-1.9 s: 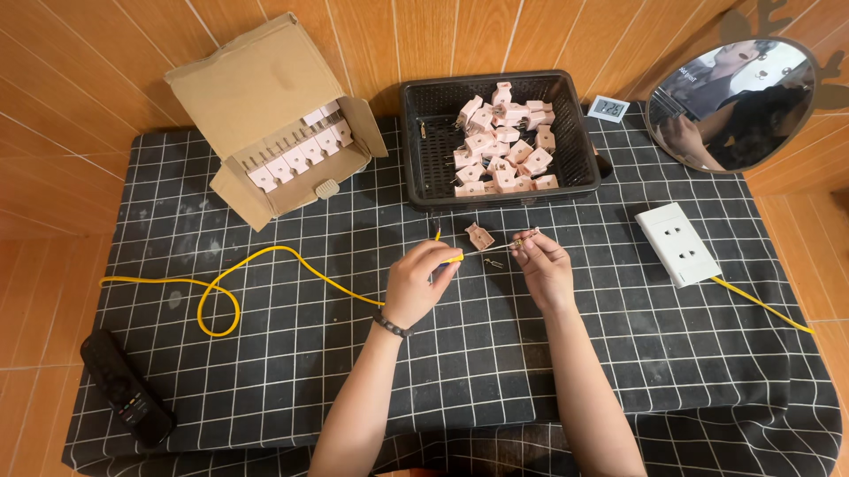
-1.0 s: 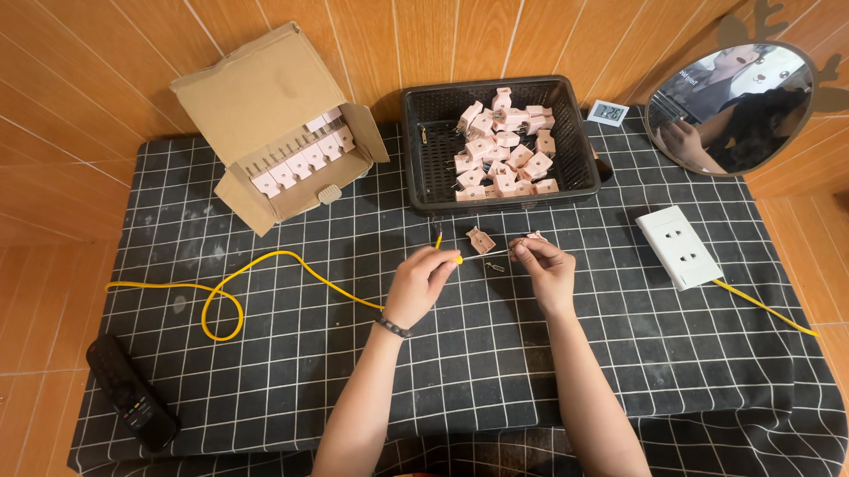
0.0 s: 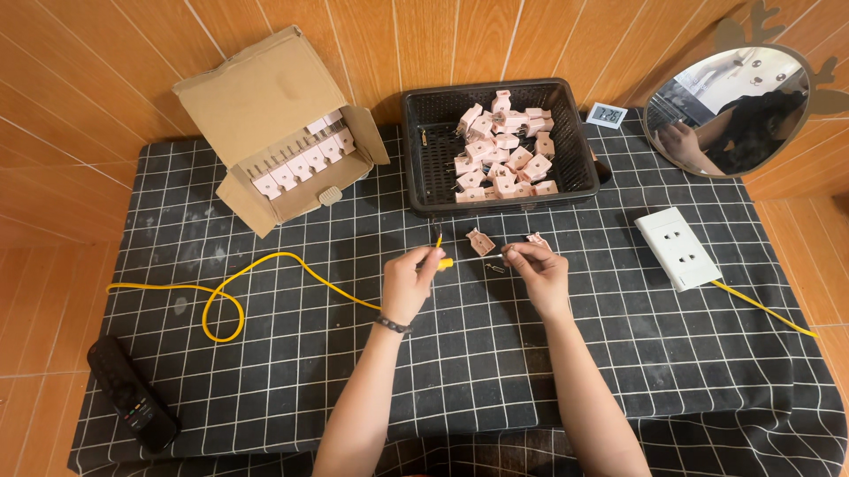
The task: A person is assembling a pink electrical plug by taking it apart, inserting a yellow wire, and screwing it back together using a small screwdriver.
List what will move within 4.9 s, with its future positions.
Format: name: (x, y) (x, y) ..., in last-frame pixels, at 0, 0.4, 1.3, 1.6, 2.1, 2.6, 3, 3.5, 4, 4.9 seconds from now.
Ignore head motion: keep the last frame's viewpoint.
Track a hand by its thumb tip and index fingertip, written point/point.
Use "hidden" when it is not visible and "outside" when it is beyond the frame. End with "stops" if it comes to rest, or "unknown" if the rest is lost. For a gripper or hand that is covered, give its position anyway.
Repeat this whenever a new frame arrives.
metal plug pin: (496, 268) (496, 268) (496, 268) (496, 268) (496, 268) (488, 265) (487, 261) (471, 273) (494, 254) (502, 254)
right hand: (510, 252)/(509, 249) (514, 249)/(513, 247) (513, 249)/(514, 244) (506, 254)/(508, 247) (494, 262)/(499, 261) (493, 269)/(495, 265) (490, 266)/(490, 260) (473, 280)/(468, 272) (508, 251)/(504, 242) (514, 250)/(513, 238)

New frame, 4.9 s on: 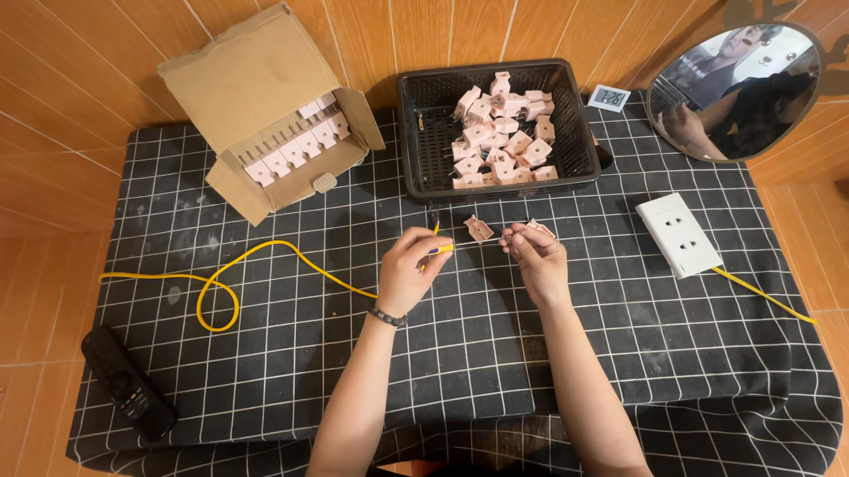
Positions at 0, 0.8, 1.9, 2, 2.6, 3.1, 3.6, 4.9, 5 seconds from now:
small yellow-handled screwdriver: (447, 248) (437, 254) (434, 257) (436, 256) (443, 250) (438, 257) (437, 250) (380, 230) (376, 237)
left hand: (447, 250)/(451, 241) (439, 253)/(443, 249) (432, 247)/(433, 247) (436, 249)/(437, 244) (436, 254)/(442, 244) (431, 243)/(436, 253) (436, 255)/(443, 233) (373, 229)/(375, 225) (367, 233)/(369, 227)
right hand: (516, 237)/(515, 225) (497, 251)/(497, 244) (494, 251)/(493, 247) (497, 247)/(495, 243) (504, 243)/(504, 237) (499, 246)/(498, 240) (501, 244)/(501, 238) (515, 235)/(513, 228) (517, 233)/(515, 227)

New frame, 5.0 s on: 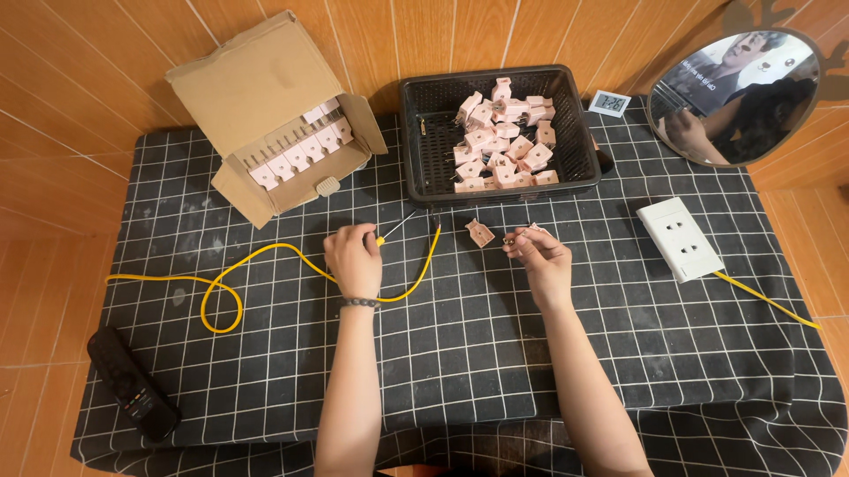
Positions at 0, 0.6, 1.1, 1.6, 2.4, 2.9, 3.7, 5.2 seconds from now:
small yellow-handled screwdriver: (379, 240) (378, 244) (378, 244) (378, 244) (400, 250) (427, 252) (437, 256) (439, 253)
left hand: (371, 237)/(373, 230) (461, 262)/(476, 247) (476, 271)/(489, 261) (469, 268)/(482, 258) (389, 248)/(396, 225) (418, 253)/(427, 239) (435, 260)/(439, 252) (441, 260)/(441, 243)
right hand: (520, 237)/(518, 231) (521, 240)/(519, 231) (510, 248)/(510, 239) (507, 251)/(505, 244) (518, 240)/(512, 237) (520, 241)/(515, 237) (511, 246)/(506, 241) (506, 245)/(504, 243)

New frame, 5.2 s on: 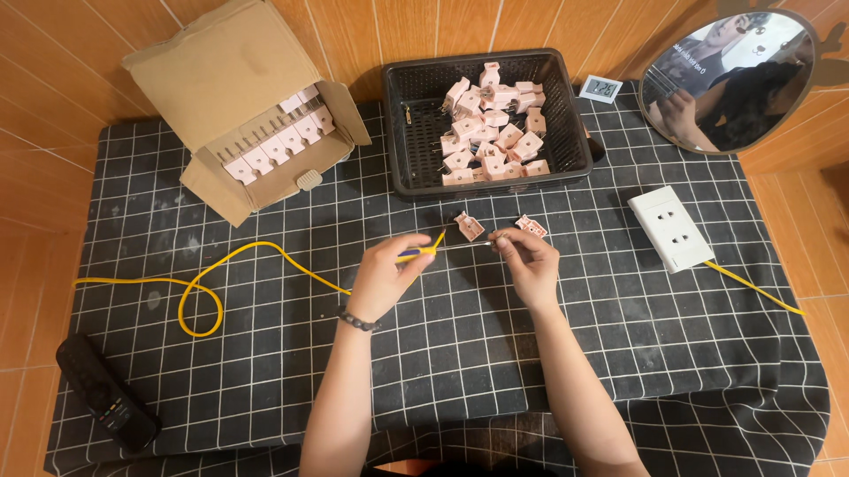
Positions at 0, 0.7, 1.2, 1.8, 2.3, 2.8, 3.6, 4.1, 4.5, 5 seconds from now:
small yellow-handled screwdriver: (428, 250) (450, 265) (456, 272) (450, 268) (451, 272) (452, 273) (451, 272) (448, 270) (444, 260) (425, 255)
left hand: (431, 255)/(431, 238) (446, 268)/(452, 254) (452, 274)/(460, 263) (446, 271)/(453, 257) (447, 275)/(456, 262) (447, 275)/(455, 263) (448, 275)/(456, 262) (445, 274)/(452, 262) (453, 271)/(447, 236) (426, 258)/(427, 247)
right hand: (497, 238)/(496, 236) (519, 225)/(516, 218) (506, 234)/(503, 227) (502, 236)/(496, 231) (508, 233)/(503, 228) (498, 240)/(497, 232) (494, 242)/(493, 234) (496, 239)/(489, 235) (501, 237)/(494, 233) (503, 236)/(496, 234)

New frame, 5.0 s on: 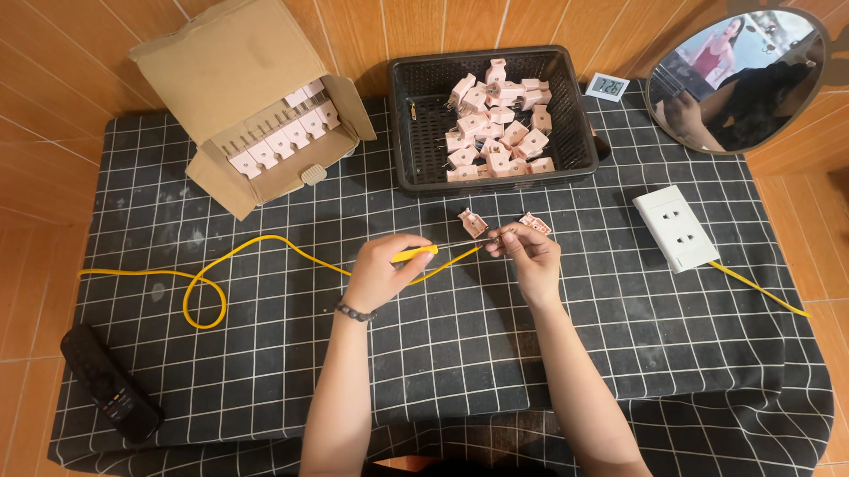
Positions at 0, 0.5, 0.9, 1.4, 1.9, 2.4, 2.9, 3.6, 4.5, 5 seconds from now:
small yellow-handled screwdriver: (430, 249) (429, 250) (428, 248) (425, 246) (429, 254) (428, 252) (430, 250) (436, 248) (437, 248) (449, 249)
left hand: (430, 253)/(432, 242) (430, 254)/(432, 242) (430, 251)/(434, 244) (426, 253)/(427, 235) (427, 254)/(429, 253) (430, 252)/(432, 248) (423, 245)/(426, 233) (435, 252)/(443, 242) (436, 249)/(442, 236) (445, 256)/(454, 253)

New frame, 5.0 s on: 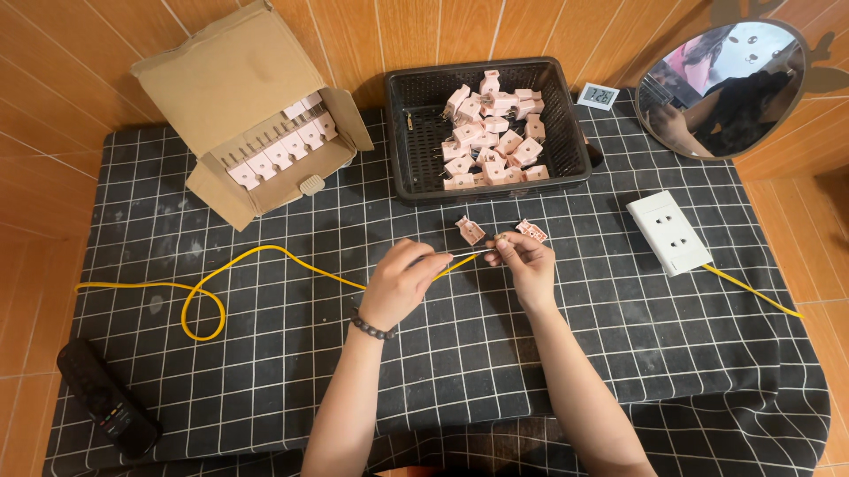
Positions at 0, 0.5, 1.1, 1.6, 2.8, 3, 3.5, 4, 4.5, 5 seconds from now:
small yellow-handled screwdriver: (446, 256) (435, 254) (432, 241) (437, 250) (446, 261) (458, 274) (451, 269) (445, 265) (455, 274) (458, 277)
pink plug casing half: (531, 231) (531, 231) (531, 231) (531, 231) (519, 232) (518, 237) (516, 233) (519, 233) (510, 244) (513, 246)
left hand: (442, 263)/(451, 260) (431, 256)/(437, 248) (424, 243)/(430, 227) (449, 251)/(447, 244) (456, 265)/(455, 252) (467, 278)/(468, 270) (459, 273)/(462, 263) (454, 266)/(454, 257) (463, 277)/(466, 270) (465, 280)/(467, 271)
right hand: (500, 241)/(496, 236) (505, 238)/(502, 233) (510, 243)/(503, 235) (499, 248)/(498, 240) (501, 238)/(507, 234) (518, 231)/(518, 228) (500, 245)/(501, 235) (462, 265)/(468, 261) (513, 229)/(511, 226) (519, 230)/(517, 222)

